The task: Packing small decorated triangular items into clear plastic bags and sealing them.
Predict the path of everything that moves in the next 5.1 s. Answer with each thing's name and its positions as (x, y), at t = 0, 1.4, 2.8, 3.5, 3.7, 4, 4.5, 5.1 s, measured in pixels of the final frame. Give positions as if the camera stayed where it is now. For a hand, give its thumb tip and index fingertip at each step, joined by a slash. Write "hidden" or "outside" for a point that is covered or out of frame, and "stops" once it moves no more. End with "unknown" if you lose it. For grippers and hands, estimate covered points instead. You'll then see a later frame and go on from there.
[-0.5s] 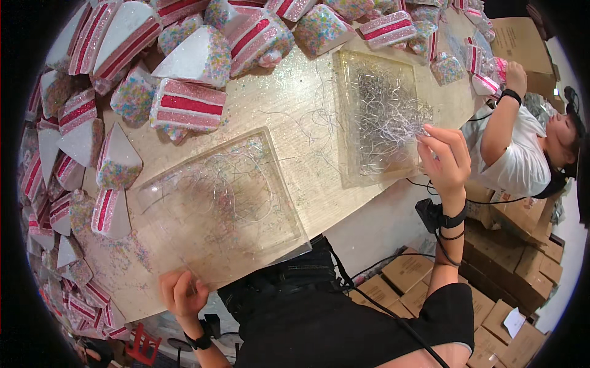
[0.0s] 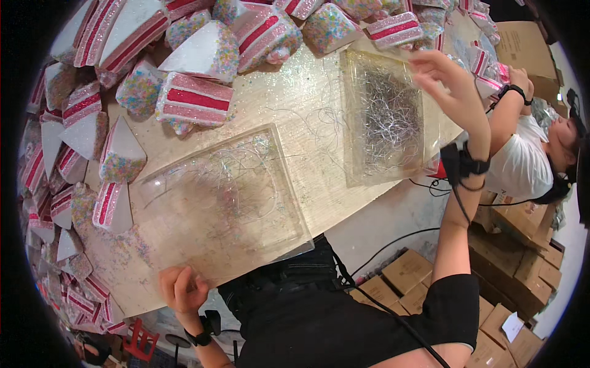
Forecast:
pink and white glitter cake slice ornament: (112, 208) (112, 208) (112, 211) (159, 262) (163, 260) (144, 256) (147, 262) (147, 262)
bunch of silver strings: (392, 115) (416, 104) (235, 183) stops
left hand: (193, 277)/(186, 270) (212, 274)/(196, 272) (115, 226)/(84, 211) (179, 264)/(146, 247) (182, 261)/(154, 250) (173, 264)/(163, 262) (195, 287)/(188, 285) (292, 280)/(294, 281)
right hand: (409, 93)/(409, 75) (433, 120)/(447, 119) (271, 216)/(277, 217) (257, 222)/(267, 227) (272, 221)/(284, 223) (316, 200)/(331, 205) (426, 175)/(438, 181) (309, 287)/(315, 285)

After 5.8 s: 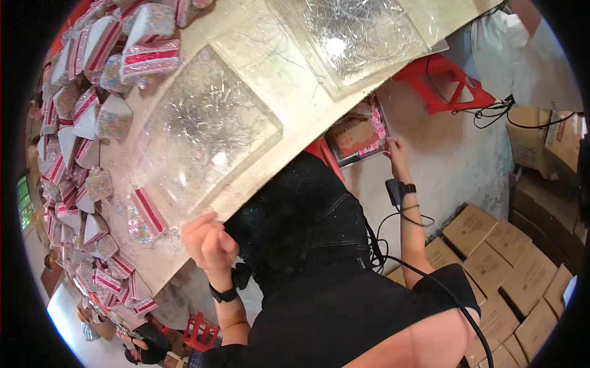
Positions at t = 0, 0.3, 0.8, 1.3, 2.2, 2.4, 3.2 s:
metal tray with pink tags and cardboard: (356, 132) (356, 131) hidden hidden (366, 122) (371, 124) (343, 134)
left hand: (219, 226)/(216, 229) (207, 211)/(204, 211) (209, 228)/(206, 225) (205, 218)/(205, 213) (217, 197)/(216, 193) (220, 194)/(220, 192) (226, 201)/(227, 196)
right hand: (388, 137)/(384, 137) (355, 138)/(354, 141) (373, 134)/(379, 130) (373, 131)/(365, 135) (350, 138)/(354, 138) (342, 121)/(346, 119) (334, 83)/(328, 69)

